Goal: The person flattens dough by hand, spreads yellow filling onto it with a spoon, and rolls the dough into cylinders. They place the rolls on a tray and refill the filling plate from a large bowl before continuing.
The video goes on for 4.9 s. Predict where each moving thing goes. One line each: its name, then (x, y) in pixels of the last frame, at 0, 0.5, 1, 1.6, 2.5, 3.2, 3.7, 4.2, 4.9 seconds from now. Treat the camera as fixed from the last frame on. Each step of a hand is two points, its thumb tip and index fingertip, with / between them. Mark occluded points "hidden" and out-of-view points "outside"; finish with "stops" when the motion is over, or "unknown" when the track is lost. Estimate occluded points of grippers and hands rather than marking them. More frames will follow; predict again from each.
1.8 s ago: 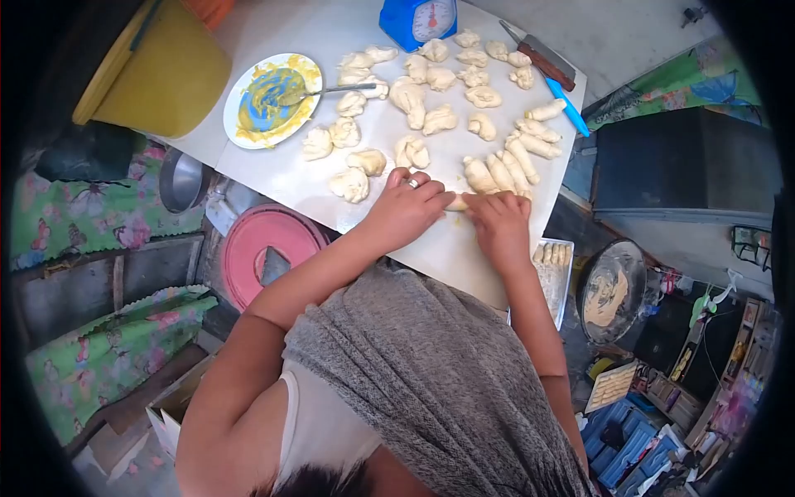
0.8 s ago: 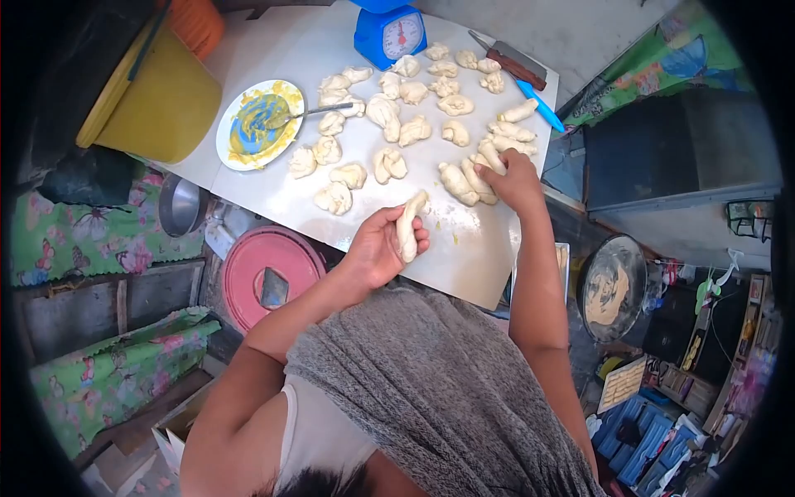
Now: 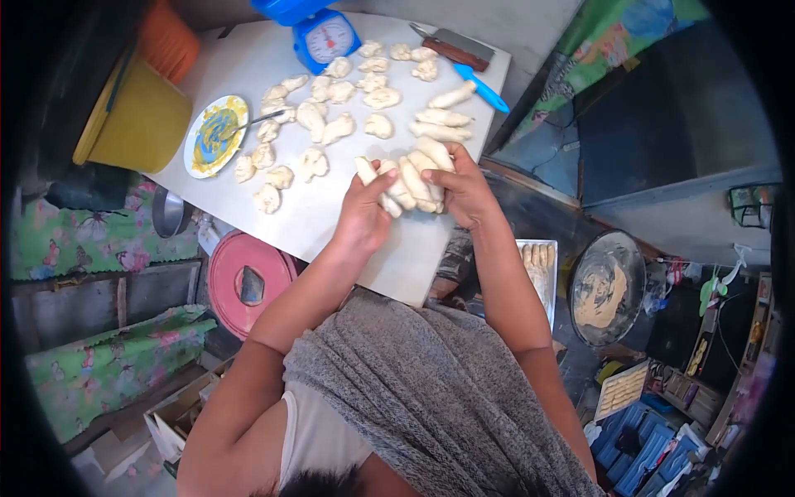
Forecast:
single dough roll: (378, 186) (590, 266) (626, 289) (618, 280) (612, 296) (615, 301) (614, 293) (628, 318) hidden
bunch of dough rolls: (420, 175) (580, 265) (607, 301) (590, 289) (576, 306) (573, 309) (603, 297) stops
left hand: (391, 170)/(381, 160) (599, 262)/(600, 248) (641, 286)/(639, 285) (631, 291)/(624, 272) (616, 307)/(619, 293) (620, 306)/(624, 296) (617, 293)/(618, 282) (639, 298)/(626, 291) (608, 277)/(611, 266)
right hand: (420, 175)/(434, 149) (605, 282)/(615, 268) (669, 296)/(671, 291) (623, 293)/(632, 278) (618, 308)/(619, 296) (618, 309)/(619, 300) (641, 330)/(635, 328) (636, 318)/(631, 311) (597, 262)/(594, 255)

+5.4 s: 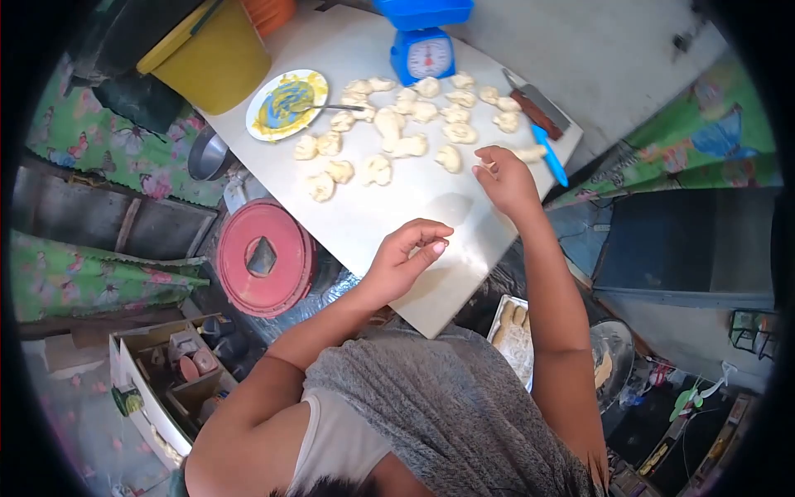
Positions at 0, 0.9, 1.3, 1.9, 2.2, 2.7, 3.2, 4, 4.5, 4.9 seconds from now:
long dough roll: (529, 154) (563, 148) (598, 372) hidden hidden hidden hidden hidden hidden hidden
pair of dough rolls: (512, 182) (516, 185) (513, 184) (497, 171) (588, 261) (580, 359) hidden hidden hidden hidden
piece of dough: (448, 158) (448, 158) (448, 158) (448, 158) (448, 158) (448, 158) (448, 158) (445, 163) (277, 166) (255, 157)
left hand: (439, 249)/(450, 236) (502, 197)/(518, 170) (504, 194)/(508, 172) (484, 180)/(487, 161) (574, 281)/(580, 250) (572, 377)/(584, 351) (555, 367)/(567, 338) (337, 222)/(346, 206) (284, 170)/(301, 160) (261, 164)/(267, 146)
right hand: (481, 171)/(484, 154) (567, 164)/(566, 149) (614, 373)/(610, 363) (582, 350)/(583, 340) (595, 323)/(590, 301) (581, 355)/(571, 341) (607, 378)/(598, 373) (443, 174)/(452, 162) (312, 147)/(315, 126) (267, 157)/(274, 145)

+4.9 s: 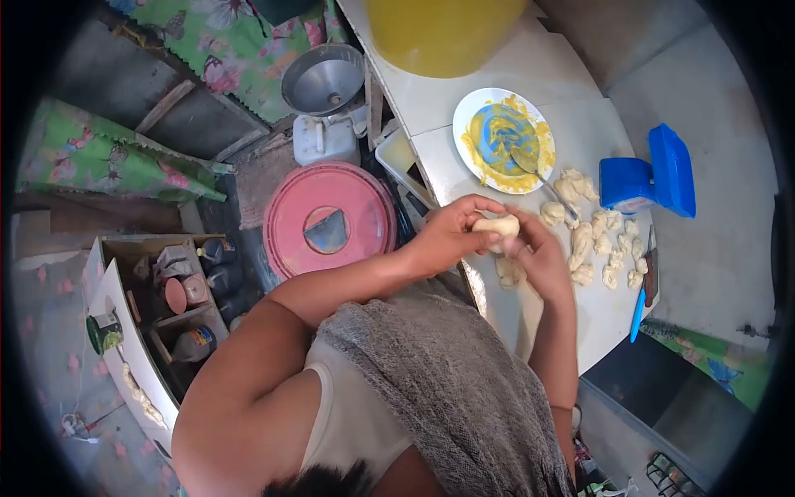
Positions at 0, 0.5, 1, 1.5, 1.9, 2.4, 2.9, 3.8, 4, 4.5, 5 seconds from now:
piece of dough: (497, 229) (620, 357) (573, 351) (524, 344) (519, 337) (527, 326) (525, 334) (528, 337) (530, 331) (531, 329) (522, 334)
left hand: (496, 239)/(501, 210) (514, 300)/(522, 273) (521, 343)/(524, 328) (514, 351)/(519, 336) (504, 382)/(525, 353) (515, 382)/(535, 348) (523, 388)/(532, 353) (503, 379)/(518, 346) (502, 381)/(518, 354) (501, 383)/(521, 358) (501, 387)/(526, 362)
right hand: (506, 235)/(508, 214) (585, 349)/(616, 333) (524, 334)/(537, 308) (528, 355)/(543, 319) (525, 347)/(530, 317) (541, 335)/(540, 303) (522, 363)/(532, 331) (525, 368)/(542, 335) (525, 367)/(542, 335) (516, 379)/(522, 360) (527, 345)/(532, 312)

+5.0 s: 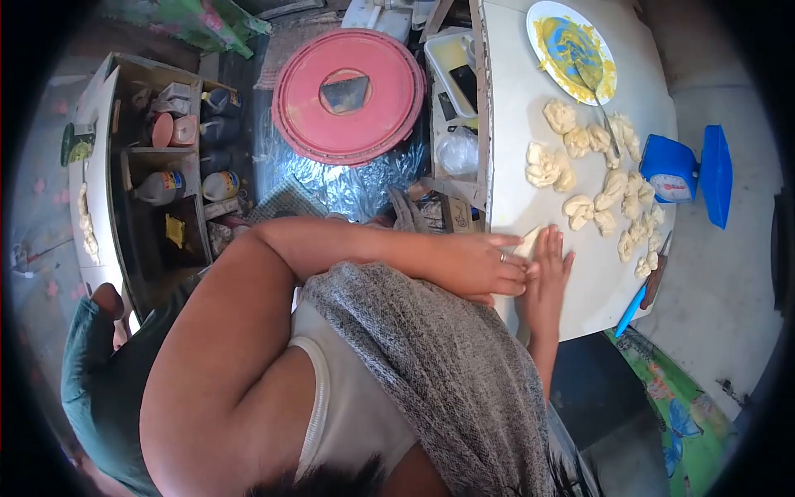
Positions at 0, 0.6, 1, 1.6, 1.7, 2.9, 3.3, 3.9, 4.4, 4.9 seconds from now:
white and blue plate: (571, 52) (571, 52) (571, 52) (571, 52) (571, 52) (587, 65) (589, 71) (584, 66) stops
small metal spoon: (601, 108) (601, 108) (601, 108) (601, 108) (601, 108) (637, 84) (630, 137) (622, 103) (590, 99) (600, 106)
piece of dough: (527, 251) (519, 266) (531, 254) (528, 253) (527, 258) stops
left hand: (483, 306)/(522, 287) (527, 285)/(566, 240) (493, 307)/(535, 272) (476, 328)/(511, 285) (484, 321)/(519, 277) (556, 51)/(547, 36) (558, 50)/(548, 36) (548, 55)/(539, 34) stops
right hand: (533, 261)/(546, 231) (549, 257)/(569, 229) (519, 302)/(545, 272) (508, 317)/(535, 278) (570, 270)/(592, 238) (650, 98)/(645, 93) (641, 151)/(636, 141) (625, 115)/(624, 108) (602, 106)/(600, 93) (611, 114)/(608, 100)

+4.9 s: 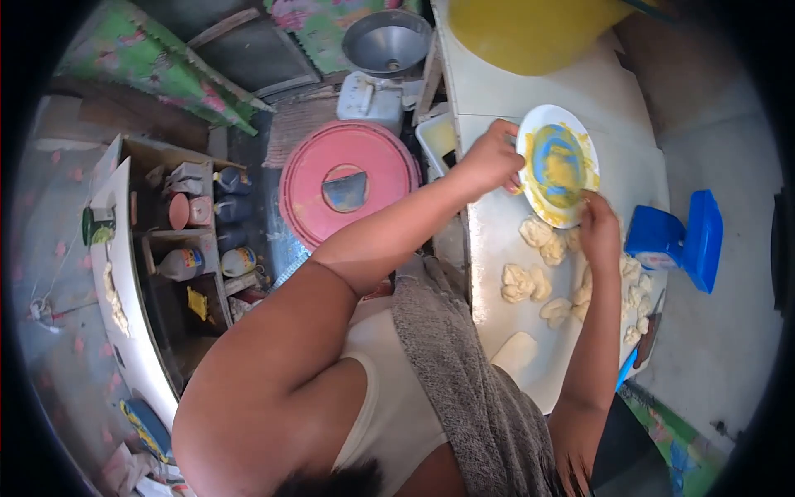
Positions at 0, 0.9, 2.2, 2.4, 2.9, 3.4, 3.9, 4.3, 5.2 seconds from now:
white and blue plate: (558, 165) (559, 172) (566, 218) (560, 176) (560, 173) (199, 363) (173, 447) (184, 456) (170, 455)
small metal spoon: (579, 199) (579, 241) (528, 381) (532, 373) (532, 373) hidden hidden hidden hidden
metal serving spoon: hidden hidden hidden hidden hidden (159, 465) (159, 465) (151, 450) (135, 416)
left hand: (522, 163)/(516, 138) (527, 140)/(526, 147) (525, 289)/(537, 265) (523, 142)/(513, 125) (545, 130)/(550, 141) (187, 354)/(196, 338) (184, 463)/(184, 452) (196, 472)/(198, 463) (180, 460)/(177, 448)
right hand: (589, 209)/(587, 193) (586, 269)/(585, 260) (527, 396)/(533, 388) (560, 373)/(572, 362) (588, 334)/(603, 316) (349, 321)/(347, 295) (124, 410)/(122, 408) (163, 475)/(166, 480) (123, 404)/(125, 407)

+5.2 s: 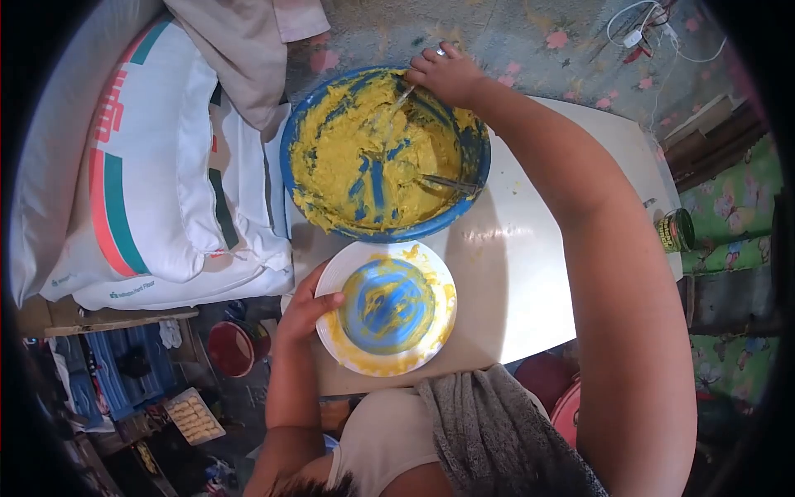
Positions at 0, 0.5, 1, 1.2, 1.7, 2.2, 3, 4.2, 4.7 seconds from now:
white and blue plate: (386, 307) (383, 301) (369, 293) (369, 293) (371, 301) (385, 326) (380, 329) (358, 310) (391, 336)
metal serving spoon: (396, 107) (404, 78) (399, 100) (370, 121) (384, 164) (468, 303) (444, 257) (377, 161) (485, 308)
left hand: (342, 298)/(347, 259) (346, 291)/(341, 244) (342, 287)/(336, 232) (344, 289)/(335, 232) (342, 290)/(334, 232) (335, 293)/(344, 263) (319, 293)/(333, 261) (328, 274)/(328, 231) (332, 302)/(339, 262)
right hand: (430, 83)/(413, 77) (436, 70)/(426, 61) (420, 86)/(420, 79) (392, 113)/(390, 106) (417, 156)/(421, 152) (510, 306)/(503, 299) (498, 258)/(487, 241) (422, 155)/(411, 144) (539, 319)/(514, 295)

